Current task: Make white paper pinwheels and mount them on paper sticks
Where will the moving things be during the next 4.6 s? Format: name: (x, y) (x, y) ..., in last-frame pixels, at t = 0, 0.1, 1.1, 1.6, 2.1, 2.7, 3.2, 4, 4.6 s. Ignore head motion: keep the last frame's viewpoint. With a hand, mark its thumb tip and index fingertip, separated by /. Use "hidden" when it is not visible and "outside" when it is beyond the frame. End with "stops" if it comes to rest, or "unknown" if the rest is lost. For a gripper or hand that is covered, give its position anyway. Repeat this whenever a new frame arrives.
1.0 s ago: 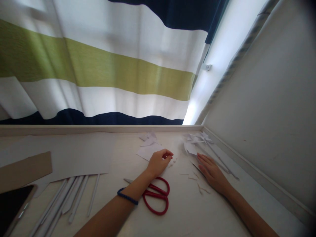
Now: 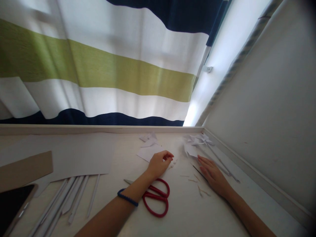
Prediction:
white paper square: (148, 153) (148, 153) (146, 150) (149, 156) (150, 160) (150, 155) (143, 161) outside outside
left hand: (173, 159)/(173, 156) (172, 158)/(173, 157) (162, 157)/(160, 151) (167, 160)/(164, 155) (168, 160)/(166, 157) (160, 164)/(155, 157) (142, 162)/(141, 155) outside outside/(101, 234)
right hand: (200, 169)/(196, 159) (201, 169)/(195, 159) (201, 169)/(195, 160) (201, 169)/(195, 161) (201, 170)/(195, 161) (186, 158)/(182, 149) (170, 171)/(163, 159) outside/(115, 221) (142, 212)/(140, 193)

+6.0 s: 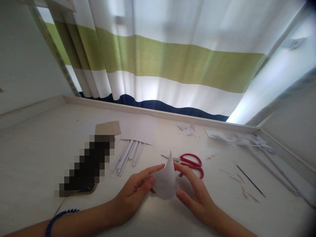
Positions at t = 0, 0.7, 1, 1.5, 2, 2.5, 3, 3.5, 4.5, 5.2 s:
white paper square: (165, 179) (169, 177) (171, 175) (175, 178) (175, 185) (174, 189) (175, 195) (175, 196) (171, 197) (168, 194)
left hand: (155, 178)/(165, 167) (164, 192)/(164, 169) (163, 182)/(164, 185) (155, 168)/(160, 167) (157, 176)/(162, 173) (163, 186)/(165, 186) (165, 196)/(169, 187) (165, 192)/(168, 186) (163, 193)/(162, 186) (161, 185)/(162, 183)
right hand: (177, 193)/(176, 165) (176, 183)/(172, 168) (179, 182)/(173, 168) (191, 171)/(176, 163) (179, 184)/(175, 169) (179, 178)/(177, 168) (176, 182)/(183, 176) (176, 185)/(184, 177) (173, 188)/(179, 181) (175, 185)/(178, 178)

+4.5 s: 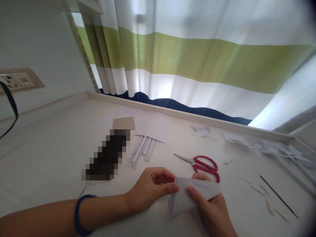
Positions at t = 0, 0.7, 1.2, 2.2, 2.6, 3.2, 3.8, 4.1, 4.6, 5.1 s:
white paper square: (187, 196) (184, 192) (184, 193) (184, 194) (185, 192) (182, 187) (181, 187) (181, 187) (190, 179) (188, 183)
left hand: (180, 191)/(177, 184) (177, 182)/(177, 180) (177, 182)/(177, 182) (178, 181)/(178, 182) (177, 181)/(178, 183) (176, 174)/(177, 175) (175, 174)/(176, 175) (175, 174)/(175, 175) (184, 196)/(185, 195) (176, 188)/(176, 196)
right hand: (189, 187)/(194, 182) (191, 185)/(194, 178) (191, 184)/(194, 179) (191, 185)/(193, 181) (193, 181)/(193, 183) (194, 175)/(191, 180) (193, 175)/(191, 181) (188, 180)/(188, 177) (191, 179)/(189, 182) (203, 193)/(199, 166)

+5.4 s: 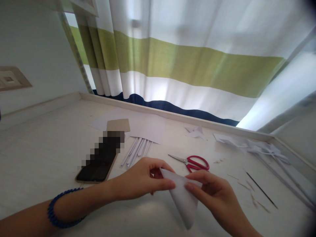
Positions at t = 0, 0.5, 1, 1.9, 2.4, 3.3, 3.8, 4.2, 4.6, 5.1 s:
white paper square: (183, 196) (176, 193) (171, 189) (168, 192) (168, 194) (167, 197) (168, 197) (168, 193) (169, 195) (171, 191)
left hand: (176, 186)/(175, 179) (172, 167)/(171, 163) (170, 163)/(173, 159) (168, 161)/(170, 162) (167, 160)/(171, 162) (165, 155)/(169, 159) (165, 155)/(171, 159) (168, 159)/(172, 167) (168, 160)/(172, 167) (172, 171)/(173, 184)
right hand: (185, 186)/(185, 181) (183, 193)/(189, 196) (181, 193)/(183, 200) (179, 196)/(182, 205) (178, 195)/(183, 204) (178, 198)/(181, 205) (177, 196)/(181, 203) (178, 196)/(182, 203) (179, 196)/(182, 203) (181, 189)/(184, 197)

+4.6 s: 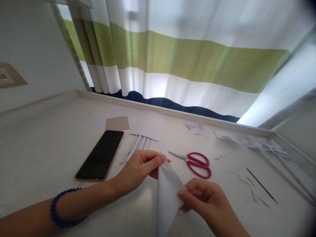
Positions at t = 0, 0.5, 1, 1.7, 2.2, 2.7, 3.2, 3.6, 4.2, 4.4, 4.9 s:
white paper square: (168, 192) (171, 188) (172, 185) (167, 197) (173, 179) (180, 172) (180, 166) (177, 199) (164, 196) (164, 196) (166, 193)
red-handled scissors: (193, 162) (193, 162) (193, 162) (193, 162) (193, 162) (193, 162) (193, 162) (193, 162) (193, 161) (194, 163) (196, 168)
left hand: (167, 157)/(172, 164) (172, 168)/(173, 181) (174, 174)/(173, 187) (166, 154)/(170, 162) (176, 187)/(174, 195) (175, 196)/(168, 202) (175, 184)/(175, 186) (164, 206)/(177, 165) outside/(173, 199) outside/(176, 204) (165, 228)/(177, 203)
right hand: (179, 193)/(182, 200) (181, 186)/(184, 194) (181, 186)/(185, 193) (177, 194)/(182, 202) (183, 183)/(187, 191) (191, 175)/(194, 181) (191, 168)/(191, 174) (181, 185)/(186, 190) (190, 164)/(186, 162) (195, 168)/(190, 165) (203, 177)/(201, 174)

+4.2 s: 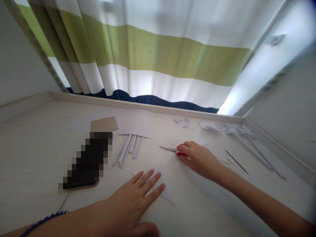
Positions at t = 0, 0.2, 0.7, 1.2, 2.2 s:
white paper square: (158, 188) (158, 188) (160, 185) (163, 182) (151, 177)
red-handled scissors: (181, 151) (182, 153) (184, 157) (179, 182) (170, 168)
left hand: outside/(167, 189) outside/(170, 193) (162, 216)/(171, 192) (156, 192)/(159, 180) (150, 186)/(150, 159)
right hand: (179, 155)/(176, 154) (184, 158)/(180, 156) (191, 164)/(190, 162) (174, 196)/(178, 187) (169, 176)/(173, 173)

